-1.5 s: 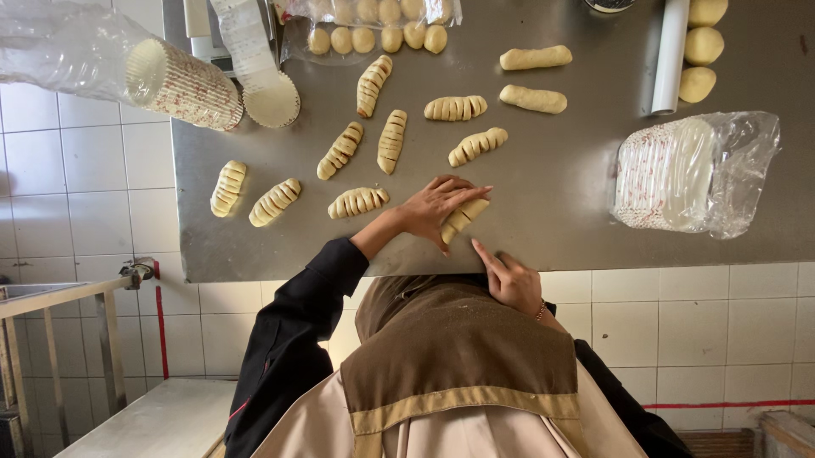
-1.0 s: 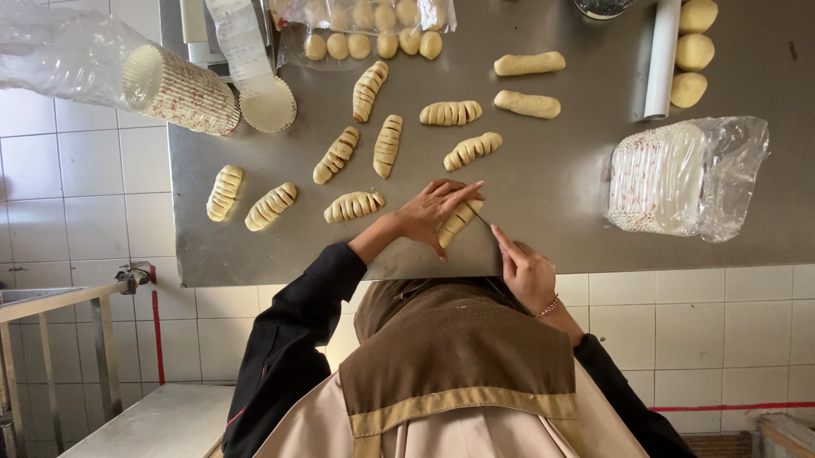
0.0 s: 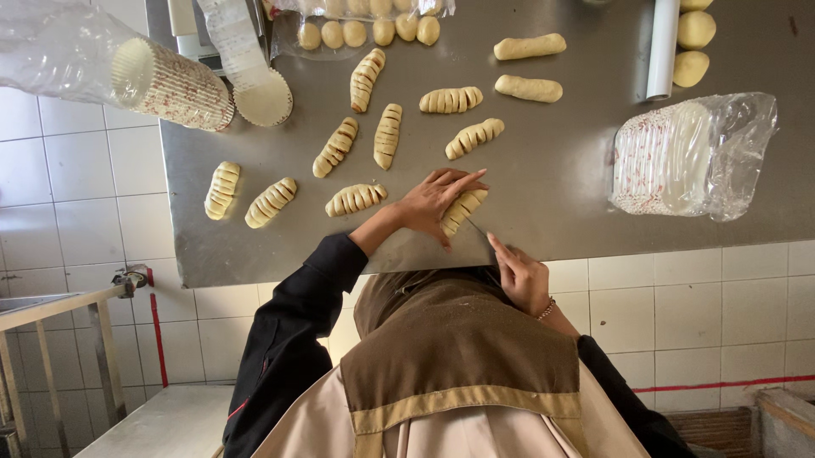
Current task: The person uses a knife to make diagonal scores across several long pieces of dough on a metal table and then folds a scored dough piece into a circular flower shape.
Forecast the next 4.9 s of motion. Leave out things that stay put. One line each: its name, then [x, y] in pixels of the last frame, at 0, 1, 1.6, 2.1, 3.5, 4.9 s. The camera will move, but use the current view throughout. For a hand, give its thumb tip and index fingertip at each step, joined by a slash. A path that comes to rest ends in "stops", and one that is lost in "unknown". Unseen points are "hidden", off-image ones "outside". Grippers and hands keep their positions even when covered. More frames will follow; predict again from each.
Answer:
knife with light blue handle: [488, 238] [505, 217] [515, 221] [539, 216] [548, 210] [484, 230]
long dough roll: [463, 211] [458, 211] [458, 208] [466, 217] [441, 58] [441, 58]
long dough roll: [530, 47] [530, 47] [530, 47] [530, 47] [479, 185] [467, 214]
left hand: [444, 255]/[483, 169] [440, 258]/[478, 173] [458, 248]/[455, 163] [464, 225]/[468, 181] [470, 200]/[467, 166] [438, 258]/[492, 183]
right hand: [499, 251]/[492, 232] [515, 233]/[507, 212] [520, 232]/[511, 213] [544, 233]/[546, 209] [552, 227]/[556, 204] [494, 256]/[486, 230]

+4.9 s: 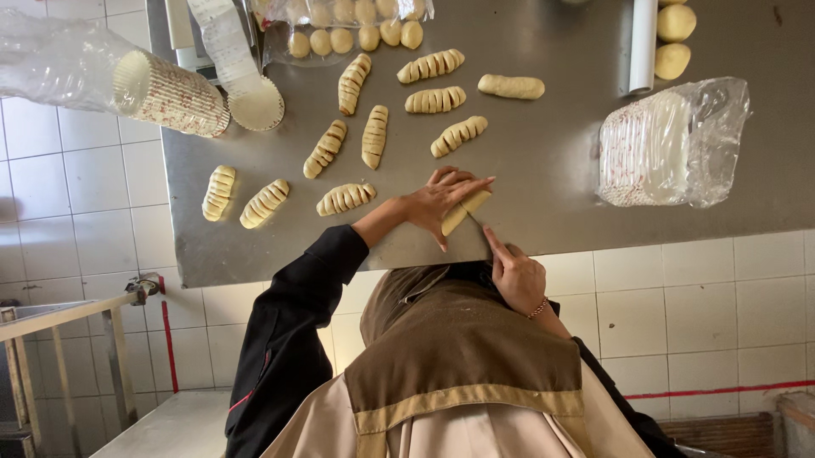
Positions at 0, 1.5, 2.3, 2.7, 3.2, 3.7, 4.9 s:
knife with light blue handle: [484, 229] [470, 247] [479, 231] [492, 227] [502, 217] [493, 218] [555, 207]
long dough roll: [465, 211] [462, 210] [461, 211] [460, 216] [455, 213] [453, 217] [490, 68]
left hand: [440, 257]/[490, 182] [434, 254]/[487, 176] [439, 256]/[483, 180] [437, 258]/[481, 178] [434, 260]/[476, 175] [437, 267]/[463, 176] [485, 86]/[512, 50]
right hand: [495, 255]/[485, 228] [484, 267]/[475, 244] [495, 254]/[482, 227] [506, 247]/[497, 225] [512, 235]/[504, 217] [509, 237]/[498, 218] [560, 224]/[563, 202]

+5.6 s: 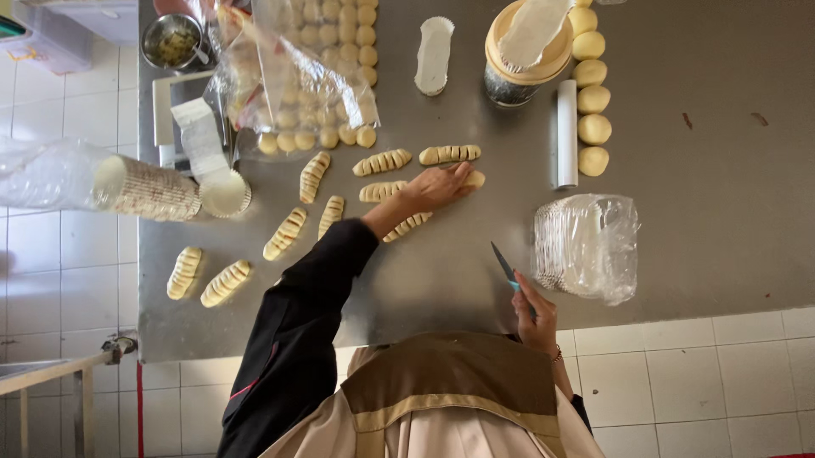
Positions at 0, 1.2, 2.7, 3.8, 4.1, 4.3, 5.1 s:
knife with light blue handle: [512, 279] [431, 302] [431, 300] [422, 302] [431, 305] [433, 297] [446, 291]
long dough roll: [463, 182] [400, 282] [398, 278] [403, 278] [404, 281] [406, 281] [410, 283]
left hand: [473, 196]/[465, 173] [378, 311]/[440, 261] [382, 310]/[430, 250] [385, 309]/[433, 252] [386, 311]/[433, 252] [385, 311]/[433, 253] [390, 315]/[432, 246]
right hand: [518, 294]/[518, 274] [439, 323]/[434, 301] [433, 320]/[427, 297] [430, 324]/[422, 301] [436, 324]/[429, 301] [443, 321]/[434, 297] [454, 310]/[445, 287]

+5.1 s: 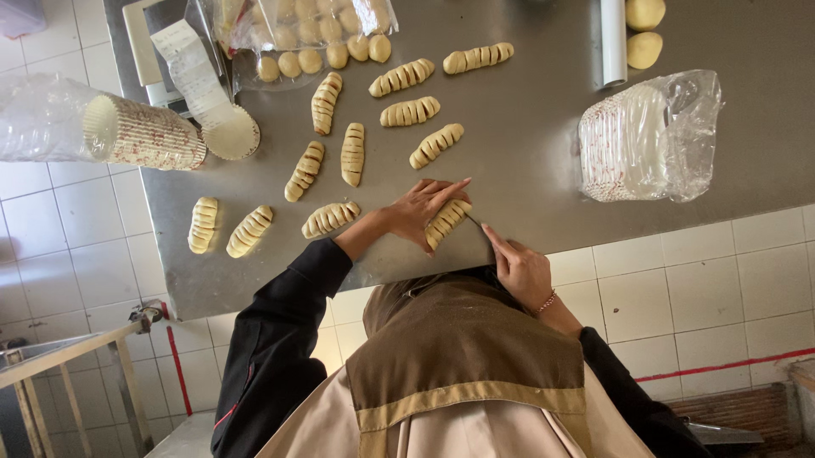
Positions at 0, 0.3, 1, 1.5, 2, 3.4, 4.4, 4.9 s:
knife with light blue handle: [483, 226] [537, 202] [535, 122] stops
long dough roll: [447, 223] [449, 224] [463, 220] [459, 223] [445, 198] stops
scored sausage-filled dough roll: [250, 232] [250, 232] [250, 232] [250, 232] [250, 232] [250, 232] [277, 227] [277, 274]
small stack of round paper liners: [230, 132] [230, 132] [230, 132] [230, 132] [224, 147] [307, 223] [304, 107] [304, 107]
left hand: [428, 258]/[467, 180] [432, 280]/[445, 192] [467, 238]/[449, 211] [451, 236]/[442, 216] [279, 170]/[260, 151] [292, 233]/[287, 230] [288, 241]/[258, 224] [273, 299]/[258, 268]
right hand: [496, 245]/[485, 222] [531, 215]/[528, 189] [478, 235]/[454, 209] [479, 226]/[458, 210] [387, 166]/[383, 135] [315, 184]/[311, 181] [297, 235]/[266, 214] [294, 286]/[267, 268]

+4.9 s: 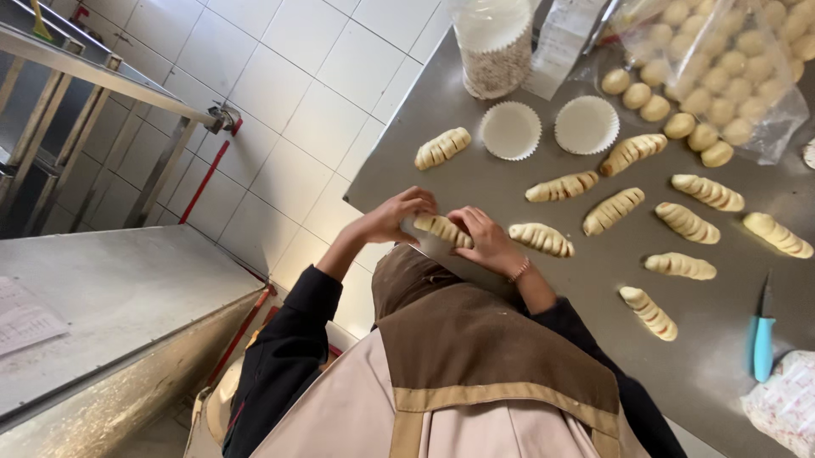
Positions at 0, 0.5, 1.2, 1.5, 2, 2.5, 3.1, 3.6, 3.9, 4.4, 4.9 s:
scored sausage-filled dough roll: [442, 229] [433, 214] [437, 221] [433, 218] [439, 217] [439, 219] [439, 214] [437, 212] [437, 211] stops
left hand: [422, 244]/[436, 212] [407, 213]/[405, 195] [419, 224]/[416, 210] [419, 226]/[415, 211] [420, 223]/[421, 206] [419, 222]/[418, 209] [431, 190]/[429, 168] [414, 215]/[417, 202] [411, 210]/[417, 199] [429, 184]/[430, 175] [417, 207]/[417, 192]
right hand: [451, 254]/[446, 221] [411, 215]/[423, 201] [417, 203]/[426, 199] [421, 191]/[425, 194] [424, 189]/[426, 186] [427, 205]/[426, 197] [435, 194]/[443, 179] [429, 194]/[428, 184] [432, 190]/[430, 179] [442, 189]/[444, 178] [445, 182]/[445, 168]

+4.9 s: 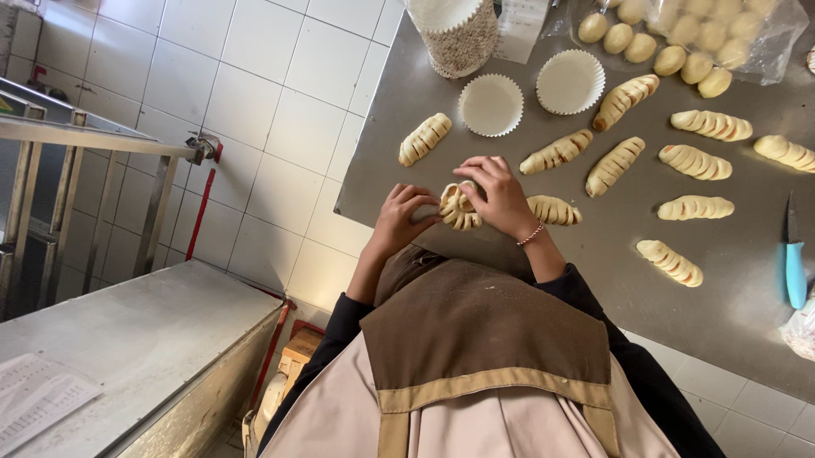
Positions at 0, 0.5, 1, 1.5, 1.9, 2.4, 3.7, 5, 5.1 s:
left hand: [440, 214]/[437, 200] [439, 216]/[444, 204] [440, 215]/[443, 201] [444, 199]/[439, 192] [440, 205]/[444, 196] [443, 215]/[441, 202] [451, 224]/[440, 219] [462, 235]/[465, 224] [461, 234]/[466, 225]
right hand: [463, 184]/[460, 169] [453, 196]/[452, 185] [447, 225]/[452, 176] [472, 186]/[476, 163] [475, 188]/[479, 176] [481, 217]/[475, 204] [467, 227]/[470, 218] [481, 201]/[480, 185] [477, 194]/[477, 177]

